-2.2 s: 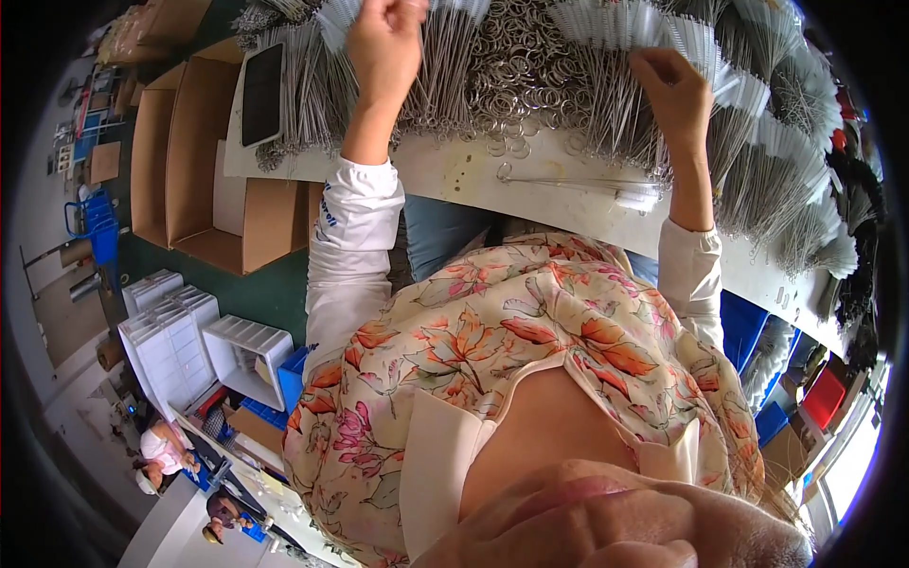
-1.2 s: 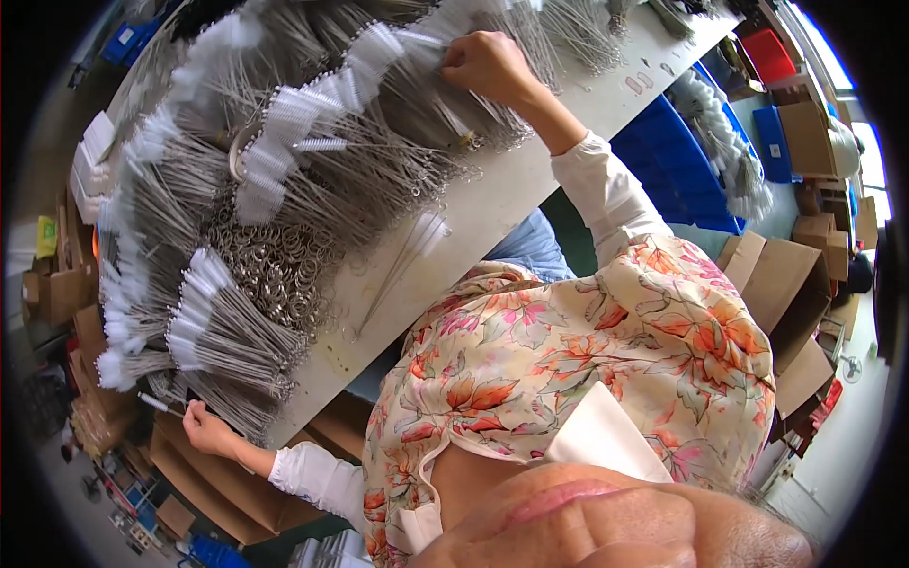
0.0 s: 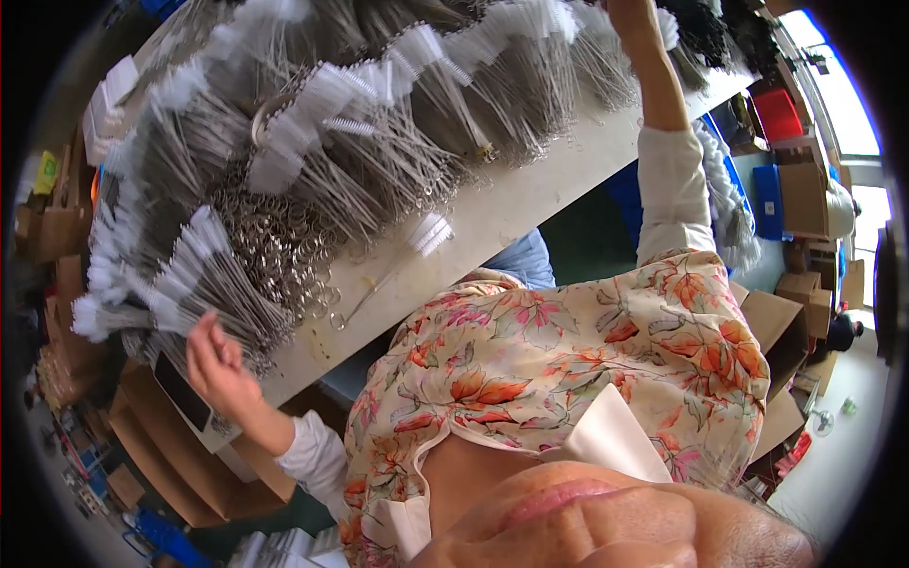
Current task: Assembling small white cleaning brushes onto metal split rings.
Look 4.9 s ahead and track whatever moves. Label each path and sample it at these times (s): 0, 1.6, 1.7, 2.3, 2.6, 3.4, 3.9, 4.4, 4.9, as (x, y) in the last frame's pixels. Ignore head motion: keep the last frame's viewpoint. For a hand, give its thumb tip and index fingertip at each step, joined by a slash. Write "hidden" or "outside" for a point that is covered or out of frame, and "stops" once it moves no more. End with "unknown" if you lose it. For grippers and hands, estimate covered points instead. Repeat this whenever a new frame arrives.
set of white brushes on a ring: (401, 263) hidden hidden (368, 283) (322, 316) (310, 310) (294, 312) (293, 322) (265, 427)
small bunch of white wire brushes: (187, 321) (378, 314) (400, 294) (406, 259) (333, 320) (314, 319) (291, 320) hidden hidden
left hand: (193, 330)/(208, 310) (372, 325)/(353, 307) (387, 321)/(368, 302) (305, 315)/(302, 305) (295, 332)/(295, 321) (267, 319)/(245, 303) (242, 314)/(254, 300) (256, 343)/(261, 320) (208, 436)/(219, 419)
right hand: outside (379, 296)/(390, 299) (399, 289)/(409, 289) (343, 316)/(340, 310) (335, 319)/(338, 321) (289, 310)/(287, 302) (295, 305)/(292, 301) (284, 320)/(282, 315) (289, 363)/(278, 355)

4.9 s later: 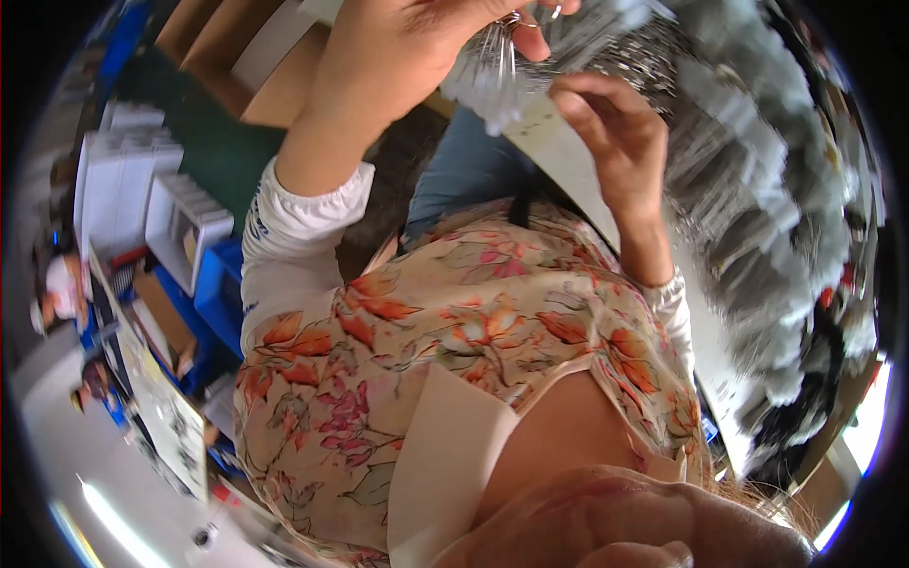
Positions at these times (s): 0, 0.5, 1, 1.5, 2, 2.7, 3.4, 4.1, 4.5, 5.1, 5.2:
set of white brushes on a ring: (493, 68) (361, 174) hidden hidden hidden hidden hidden hidden hidden hidden hidden
set of white wire brushes: hidden hidden hidden hidden hidden outside hidden outside (760, 105) (754, 305) (742, 315)
left hand: outside (422, 164)/(424, 163) (413, 160)/(415, 152) outside outside outside unknown
right hand: (560, 102)/(561, 84) (565, 152)/(561, 143) (565, 136)/(560, 131) (770, 118)/(766, 110) (769, 56)/(769, 60) (807, 135)/(805, 139) (844, 152)/(845, 154) unknown

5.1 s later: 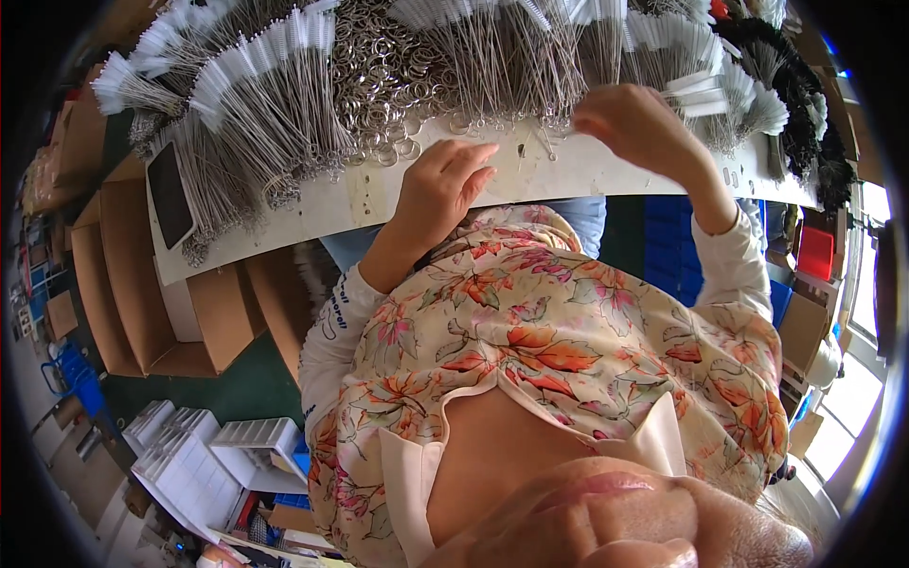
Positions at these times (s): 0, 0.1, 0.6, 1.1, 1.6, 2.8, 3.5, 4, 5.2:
set of white wire brushes: (660, 105) (667, 118) (651, 144) (635, 169) (468, 96) (419, 108) (397, 116) (430, 115) (486, 166)
metal split ring: hidden hidden hidden (410, 62) (402, 73) (384, 98) (382, 101) (394, 104) (407, 192)
left hand: (488, 171)/(496, 146) (488, 178)/(495, 154) (482, 130)/(491, 117) (417, 61)/(408, 56) (397, 58)/(410, 61) (408, 99)/(398, 51) (372, 103)/(383, 56) (379, 107)/(388, 62) (215, 175)/(218, 185)
right hand: (585, 124)/(584, 123) (596, 141)/(594, 140) (534, 168)/(533, 173) (566, 169)/(563, 168) (490, 94)/(477, 91) (465, 99)/(451, 87) (422, 106)/(413, 113) (433, 77)/(415, 70) (551, 46)/(557, 38)

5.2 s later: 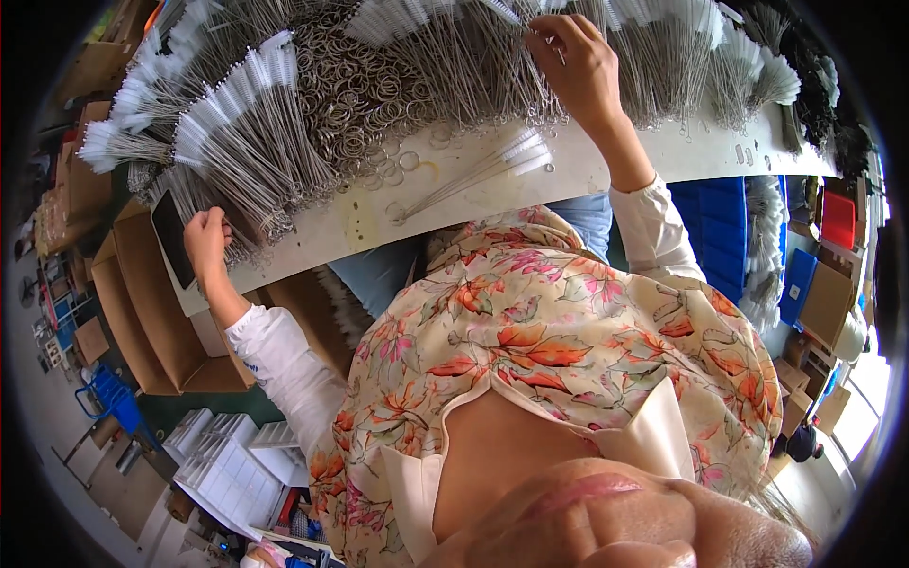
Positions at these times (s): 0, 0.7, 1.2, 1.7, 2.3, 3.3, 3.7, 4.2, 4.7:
set of white wire brushes: (480, 173) (480, 173) (480, 173) (480, 173) (480, 173) (480, 173) (480, 173) (480, 173) (499, 173)
metal split ring: (396, 214) (396, 214) (396, 214) (396, 214) (396, 214) (396, 214) (396, 214) (396, 214) (412, 240)
small bunch of white wire brushes: hidden hidden hidden hidden (337, 21) (458, 158) (499, 214) (584, 166) (531, 177)
left hand: (217, 208)/(223, 216) (254, 126)/(243, 140) (204, 115)/(203, 118) (148, 130)/(146, 122) (343, 58)/(367, 43) (460, 217)/(352, 27) (462, 218)/(445, 190) (393, 196)/(382, 203) (392, 242)/(390, 210)
right hand: (528, 37)/(533, 27) (664, 1)/(659, 4) (730, 24)/(722, 23) (728, 49)/(728, 46) outside (393, 163)/(386, 157) (462, 201)/(460, 213) (507, 179)/(498, 174) (461, 220)/(458, 217)

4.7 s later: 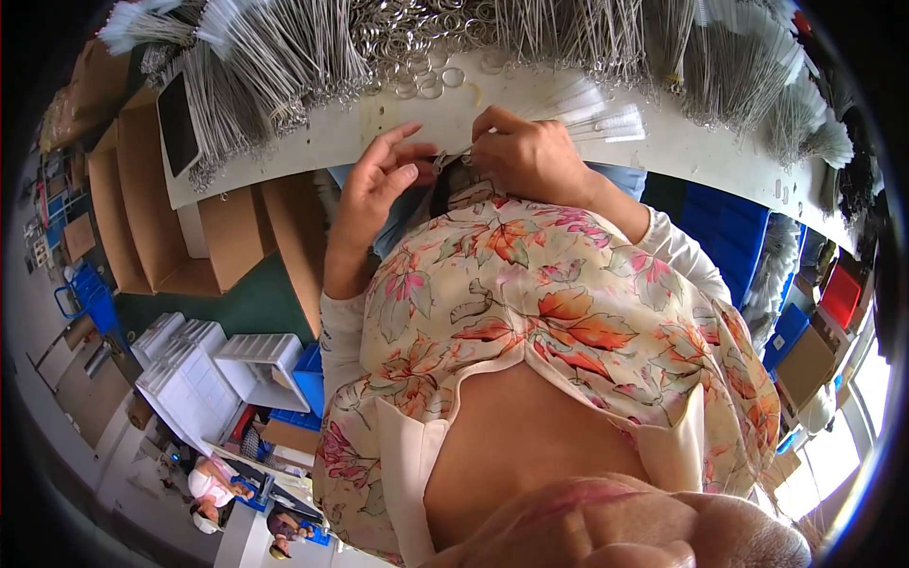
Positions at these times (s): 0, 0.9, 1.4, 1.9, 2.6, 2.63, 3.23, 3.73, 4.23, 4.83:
set of white wire brushes: (540, 121) (452, 110) (450, 83) (450, 45) (434, 48) (436, 46) (444, 40) (444, 45) (452, 40) (450, 40)
metal split ring: (435, 162) (420, 103) (419, 59) (442, 21) (418, 0) outside outside outside outside (414, 9)
small bunch of white wire brushes: (575, 132) (477, 123) (482, 96) (460, 25) (434, 11) (436, 9) (461, 3) (424, 8) outside (433, 9)
left hand: (410, 161)/(415, 128) (414, 119)/(427, 87) (408, 79)/(405, 33) (426, 46)/(412, 2) (401, 22)/outside (403, 22)/outside (372, 23)/outside (400, 13)/outside (402, 16)/outside (387, 33)/outside
right hand: (489, 156)/(487, 152) (487, 121)/(478, 119) (494, 101)/(480, 98) (484, 6)/(456, 25) outside outside outside/(460, 2) outside outside (453, 6)/(437, 6)

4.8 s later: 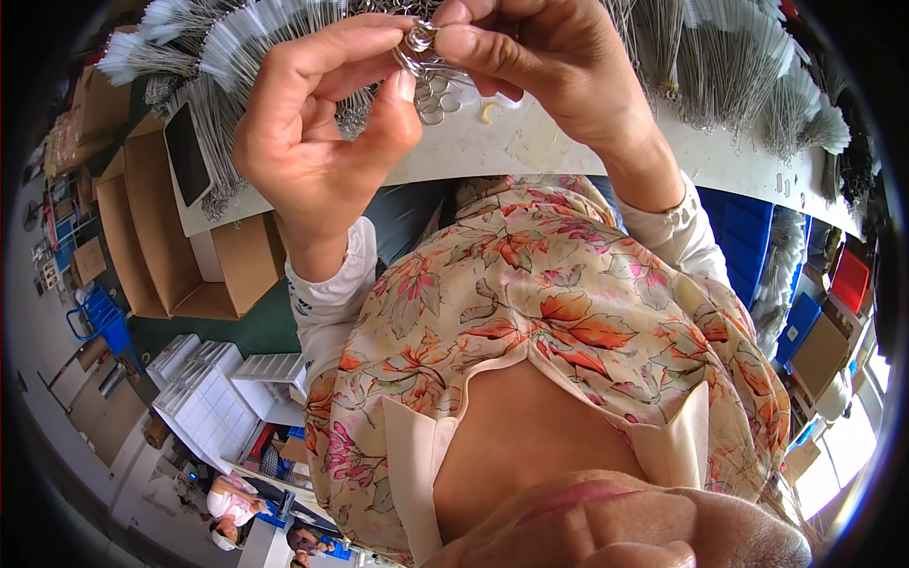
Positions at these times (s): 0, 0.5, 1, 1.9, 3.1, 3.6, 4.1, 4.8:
set of white wire brushes: (447, 70) (447, 78) (450, 79) (507, 65) (504, 47) (485, 41) (463, 45) (442, 36)
metal split ring: (411, 53) (413, 37) (423, 36) (469, 25) (454, 6) (451, 6) (444, 15) outside
small bunch of white wire brushes: (429, 47) (428, 44) (437, 46) (493, 20) (486, 7) (472, 15) (463, 45) (452, 36)
left hand: (387, 72)/(365, 28) (406, 46)/outside (408, 54)/outside (441, 43)/outside (439, 27)/outside (428, 24)/outside (420, 20)/outside outside
right hand: (448, 43)/(432, 43) (442, 31)/(425, 28) (453, 31)/(441, 39) (513, 12)/(496, 7) (500, 0)/(479, 5) outside/(464, 5) (478, 46)/(465, 50) outside/(452, 9)

